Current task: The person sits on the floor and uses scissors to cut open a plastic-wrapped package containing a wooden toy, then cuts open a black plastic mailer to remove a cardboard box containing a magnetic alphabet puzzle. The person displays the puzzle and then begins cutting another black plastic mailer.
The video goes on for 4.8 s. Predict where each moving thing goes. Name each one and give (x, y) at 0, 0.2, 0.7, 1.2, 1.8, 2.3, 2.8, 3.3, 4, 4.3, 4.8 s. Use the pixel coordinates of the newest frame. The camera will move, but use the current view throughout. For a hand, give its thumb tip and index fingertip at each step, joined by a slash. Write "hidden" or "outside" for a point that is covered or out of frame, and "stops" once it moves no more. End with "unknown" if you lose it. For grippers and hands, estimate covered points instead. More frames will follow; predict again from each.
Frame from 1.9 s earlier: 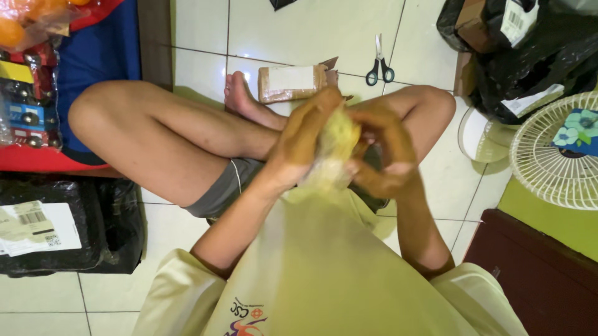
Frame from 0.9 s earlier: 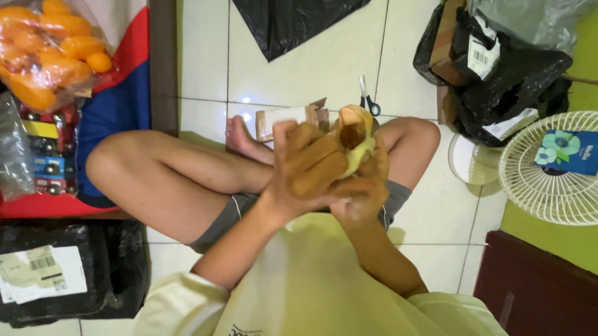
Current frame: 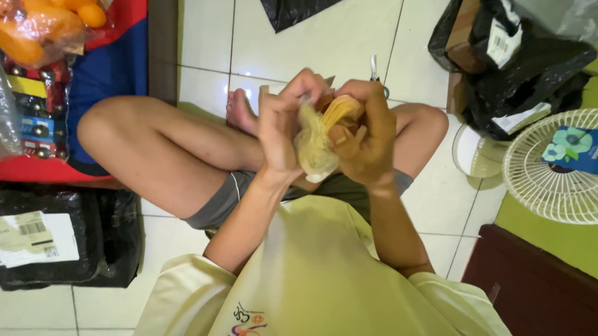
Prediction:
wooden toy car: (343, 114) (360, 112) (371, 126) (368, 136) (345, 134) (350, 141) (315, 121) (284, 133) (283, 132) (293, 118) (318, 126)
clear bubble wrap: (316, 147) (325, 146) (337, 131) (347, 111) (332, 116) (335, 117) (301, 99) (280, 119) (278, 116) (282, 103) (311, 104)
black-handled scissors: (376, 75) (376, 75) (376, 75) (376, 75) (376, 75) (376, 75) (376, 75) (376, 69) (388, 74) (396, 70) (346, 148)
left hand: (290, 97)/(309, 109) (240, 76)/(290, 121) (362, 159)/(307, 140) (354, 142)/(348, 90) (338, 129)/(338, 97) (333, 127)/(335, 106) (306, 107)/(297, 84) (280, 128)/(275, 107) (278, 123)/(268, 111) (289, 109)/(280, 95) (315, 113)/(299, 97)
right hand: (341, 127)/(350, 103) (373, 108)/(370, 91) (366, 143)/(389, 108) (368, 149)/(380, 138) (349, 152)/(343, 148) (352, 159)/(354, 160) (368, 113)/(365, 108) (370, 92)/(378, 75) (384, 84)/(409, 66) (391, 84)/(409, 71) (372, 161)/(342, 151)

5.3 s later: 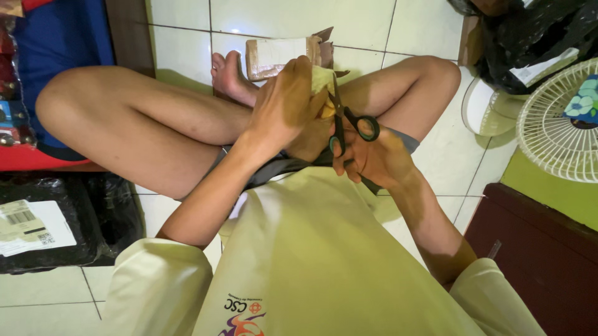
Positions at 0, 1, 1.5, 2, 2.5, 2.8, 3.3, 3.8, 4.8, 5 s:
wooden toy car: (327, 107) (340, 118) (341, 124) (341, 129) (342, 136) (341, 128) (339, 115) (333, 84) (336, 63) (338, 64)
clear bubble wrap: (321, 81) (334, 74) (340, 83) (351, 89) (347, 93) (346, 91) (337, 81) (319, 53) (305, 57) (311, 44)
black-handled scissors: (345, 117) (354, 131) (358, 138) (368, 147) (368, 145) (372, 131) (380, 160) (370, 31) (357, 12) (357, 12)
left hand: (325, 91)/(305, 75) (338, 129)/(334, 109) (342, 136)/(339, 121) (337, 126)/(342, 115) (331, 130)/(343, 109) (337, 126)/(349, 112) (301, 118)/(317, 88) (295, 89)/(300, 58) (282, 67)/(269, 37) (314, 80)/(278, 17)
right hand: (368, 124)/(333, 131) (363, 158)/(346, 141) (365, 167)/(349, 147) (381, 171)/(354, 155) (380, 165)/(354, 154) (389, 149)/(355, 150) (405, 181)/(378, 158) (360, 49)/(373, 45) (365, 54)/(366, 76) (357, 66)/(367, 82)

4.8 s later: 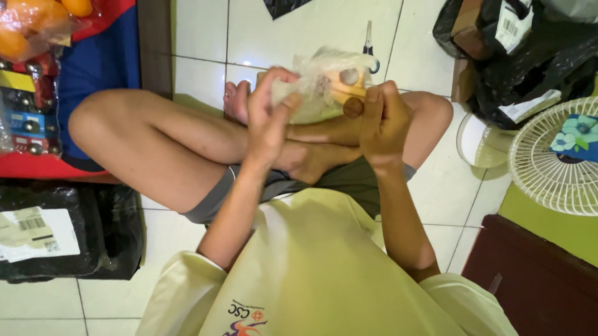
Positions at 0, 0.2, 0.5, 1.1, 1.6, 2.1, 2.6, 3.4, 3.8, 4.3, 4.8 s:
wooden toy car: (348, 91) (349, 92) (344, 93) (344, 112) (329, 137) (332, 131) (368, 110) (407, 29) (416, 37) (417, 20) outside
clear bubble wrap: (320, 84) (326, 73) (330, 73) (314, 94) (331, 87) (289, 77) (245, 87) (246, 119) stops
left hand: (300, 92)/(290, 66) (327, 104)/(299, 49) (319, 95)/(318, 58) (302, 90)/(319, 80) (313, 74)/(322, 80) (259, 69)/(260, 68) (232, 70)/(206, 59) (243, 102)/(235, 103) stops
right hand: (374, 85)/(374, 104) (366, 95)/(375, 110) (373, 91)/(375, 107) (378, 102)/(365, 99) (353, 127)/(362, 110) (337, 126)/(332, 93) (378, 107)/(382, 76) (423, 21)/(422, 13) (434, 17)/(431, 22) outside/(430, 5) outside

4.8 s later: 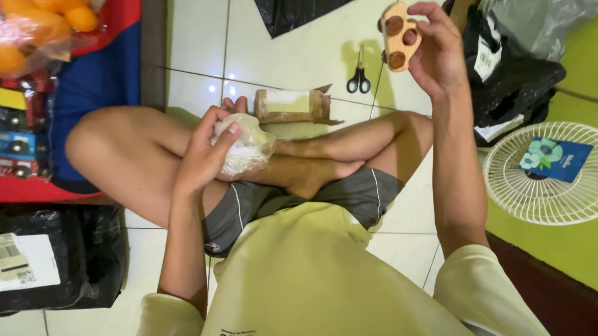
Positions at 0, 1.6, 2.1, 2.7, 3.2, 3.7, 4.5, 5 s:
clear bubble wrap: (243, 145) (262, 138) (241, 106) (325, 119) (524, 103) hidden hidden hidden
small cardboard box with white label: (292, 105) (292, 105) (292, 105) (292, 105) (334, 118) (342, 118) (404, 77) (503, 78)
left hand: (239, 125)/(234, 127) (241, 131)/(240, 121) (213, 95)/(225, 92) (294, 97)/(307, 99) (319, 137)/(310, 99) (312, 132)/(323, 91) (344, 113)/(342, 61) (306, 128)/(306, 104)
right hand: (421, 28)/(415, 14) (5, 90)/outside (255, 100)/(247, 79) (357, 111)/(358, 104) (532, 112)/(512, 101) (388, 122)/(390, 110) (453, 101)/(445, 90) (492, 79)/(487, 69)

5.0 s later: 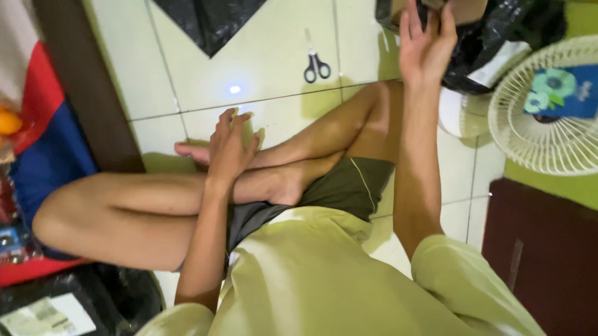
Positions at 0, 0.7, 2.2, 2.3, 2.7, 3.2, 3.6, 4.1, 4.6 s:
black-handled scissors: (315, 62) (315, 62) (317, 78) (322, 74) (338, 69) (335, 61) (320, 80) (302, 74) (325, 58)
small cardboard box with white label: (453, 11) outside stops
black mailer with brown tape: hidden hidden hidden (139, 38) (180, 95) (201, 90) (198, 90) (209, 86) (213, 83)
left hand: (256, 138)/(247, 114) (219, 50)/(206, 28) unknown
right hand: (448, 14)/(441, 4) (322, 102)/(325, 94) (299, 96)/(311, 85) (303, 96)/(318, 82) (322, 97)/(334, 86) (324, 82)/(319, 71) (312, 97)/(308, 92) (298, 84)/(289, 88) (326, 61)/(307, 70)

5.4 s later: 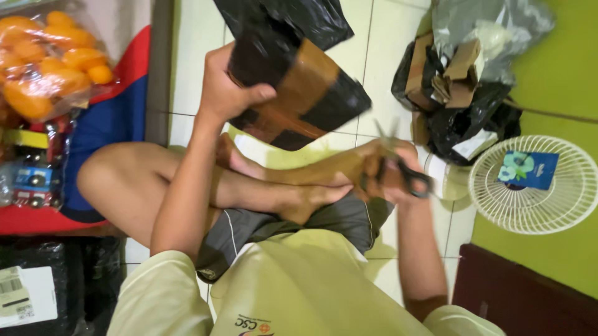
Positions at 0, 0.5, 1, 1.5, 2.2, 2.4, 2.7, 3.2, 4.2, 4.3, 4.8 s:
black-handled scissors: (395, 162) (387, 161) (387, 182) (403, 176) (384, 178) (372, 173) (378, 190) (381, 188) (374, 197) (368, 195) (357, 175)
black mailer with brown tape: (294, 86) (282, 94) (294, 114) (297, 124) (295, 136) (279, 134) (290, 144) (292, 148) (293, 160) (290, 157) (287, 134)
left hand: (273, 92)/(265, 54) (277, 115)/(243, 69) (287, 135)/(260, 85) (290, 142)/(265, 97) (289, 153)/(265, 112) (283, 153)/(257, 112) (283, 159)/(265, 118) (295, 162)/(269, 122) (295, 167)/(275, 135) (296, 170)/(275, 136) (294, 151)/(293, 129)
right hand: (414, 172)/(377, 163) (422, 192)/(374, 171) (411, 222)/(383, 182) (432, 203)/(397, 186) (404, 207)/(378, 180) (389, 203)/(373, 175) (396, 218)/(375, 196) (404, 214)/(375, 193) (400, 221)/(363, 208) (392, 210)/(362, 204) (357, 180)/(355, 187)

